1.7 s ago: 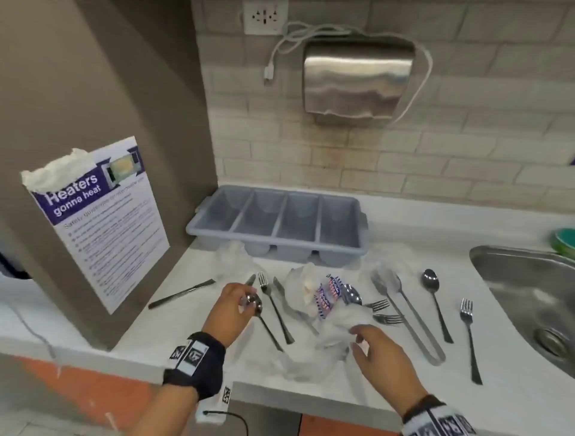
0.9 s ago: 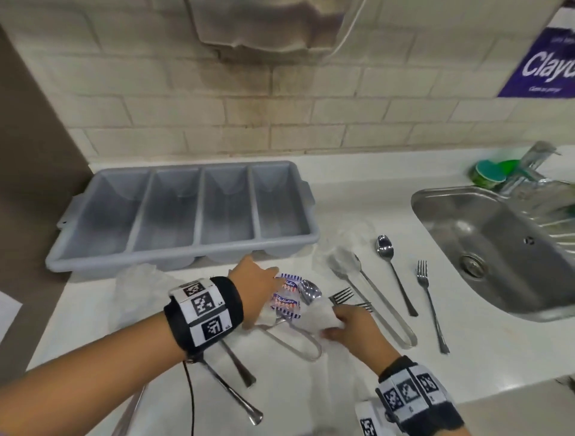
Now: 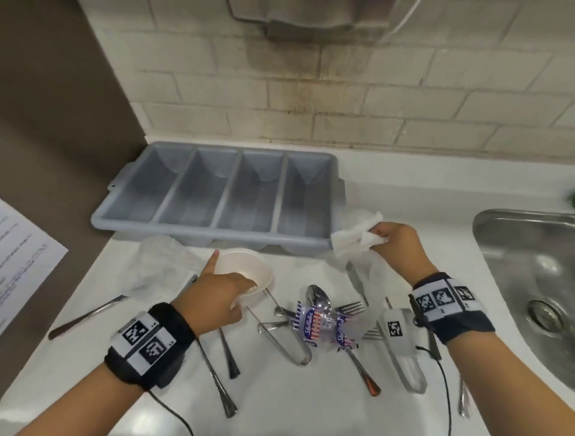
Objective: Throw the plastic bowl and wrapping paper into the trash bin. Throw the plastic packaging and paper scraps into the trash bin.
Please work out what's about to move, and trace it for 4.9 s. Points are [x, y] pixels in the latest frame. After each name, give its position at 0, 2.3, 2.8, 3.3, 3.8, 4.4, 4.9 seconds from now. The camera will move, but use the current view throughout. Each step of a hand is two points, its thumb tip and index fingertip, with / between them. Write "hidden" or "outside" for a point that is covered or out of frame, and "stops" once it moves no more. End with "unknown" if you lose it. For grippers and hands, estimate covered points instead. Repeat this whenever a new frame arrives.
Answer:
white wrapping paper: [358, 238] outside stops
purple printed plastic packaging: [323, 326] [323, 326] [323, 326] [310, 324] [316, 310] [321, 327] outside
translucent paper scrap: [160, 267] [160, 267] [160, 267] [160, 267] [184, 267] [210, 277] [281, 336]
right hand: [371, 246]/[362, 242] outside outside [332, 361]/[317, 340] [335, 330]/[323, 321] [343, 344]/[321, 340] outside

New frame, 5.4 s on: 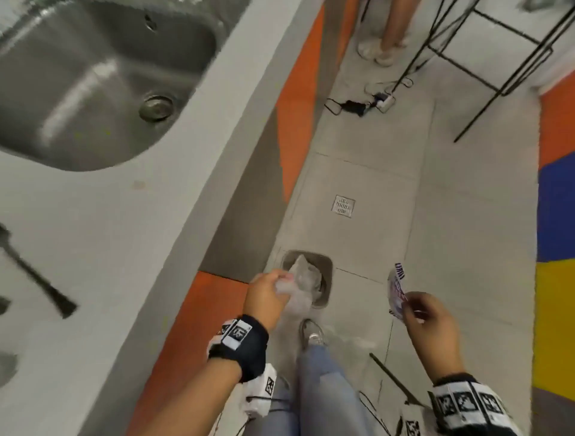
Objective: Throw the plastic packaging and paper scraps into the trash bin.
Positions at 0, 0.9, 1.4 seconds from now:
purple printed plastic packaging: [396, 291] [309, 274] [291, 277]
translucent paper scrap: [295, 292] [306, 282] [306, 282]
right hand: [402, 307]/[398, 302] [315, 293]/[309, 281] unknown

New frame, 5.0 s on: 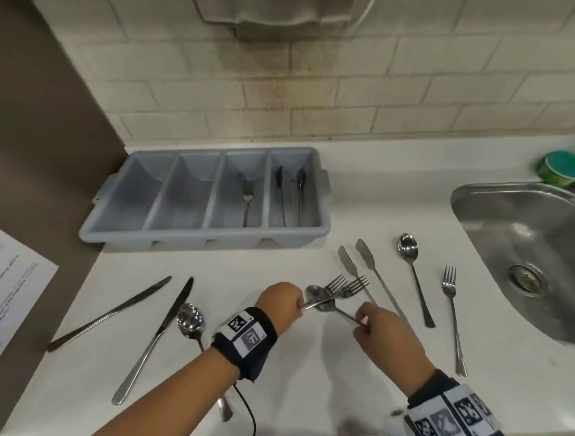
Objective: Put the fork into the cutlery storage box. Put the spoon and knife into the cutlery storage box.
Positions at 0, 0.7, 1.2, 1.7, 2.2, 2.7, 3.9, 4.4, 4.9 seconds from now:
metal fork: [331, 296] [238, 183] [240, 192] [241, 199] stops
metal spoon: [337, 308] [303, 191] [215, 166] [189, 196] [196, 198] stops
metal spoon: [199, 346] [199, 346] [199, 346] [199, 346] [200, 358] [203, 313] [192, 188] [197, 198] [197, 198]
metal table knife: [154, 340] [154, 340] [154, 340] [154, 340] [155, 326] [139, 317] [142, 204] stops
metal table knife: [110, 313] [110, 313] [110, 313] [110, 313] [110, 313] [110, 313] [110, 313] [127, 298] [100, 214]
left hand: [300, 310]/[298, 308] [230, 203]/[239, 195] [203, 213]/[223, 200] [113, 326]/[116, 321] [148, 353]/[146, 342] [117, 344]/[124, 337] [98, 256]/[112, 244] [89, 325]/[96, 316] [90, 240]/[94, 218]
right hand: [358, 324]/[356, 318] [338, 224]/[322, 213] [226, 190]/[219, 184] [175, 216]/[185, 215] [184, 368]/[205, 351] [215, 336]/[215, 334] [181, 201]/[185, 203] [170, 219]/[167, 211] [259, 304]/[261, 297]

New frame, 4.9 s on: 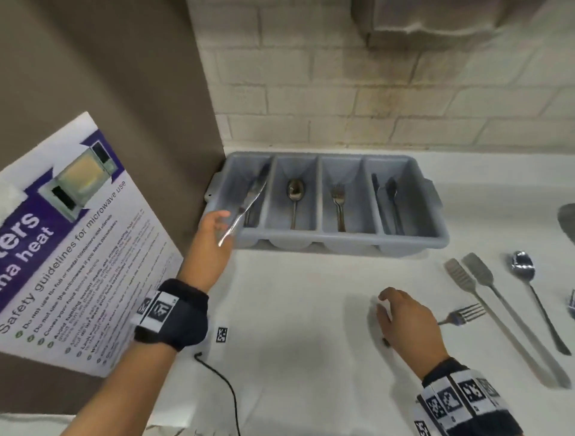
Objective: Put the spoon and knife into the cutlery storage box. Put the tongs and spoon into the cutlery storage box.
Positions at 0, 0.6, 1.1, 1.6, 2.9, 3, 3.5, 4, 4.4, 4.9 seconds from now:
large slotted metal tongs: [506, 317] [506, 317] [506, 317] [506, 317] outside outside outside outside [404, 190] [389, 200]
metal fork: [449, 320] [432, 332] [364, 187] hidden hidden hidden hidden hidden [341, 208] [341, 208]
metal spoon: [537, 299] [537, 299] [537, 299] [537, 299] [537, 299] [537, 299] [543, 282] [405, 261] [311, 233] [294, 183]
metal table knife: [243, 209] [259, 199] stops
left hand: [228, 234]/[233, 213] [250, 217]/[246, 217] [256, 284]/[271, 290] unknown
right hand: [380, 312]/[381, 305] [427, 331]/[424, 333] [374, 205]/[364, 198] unknown

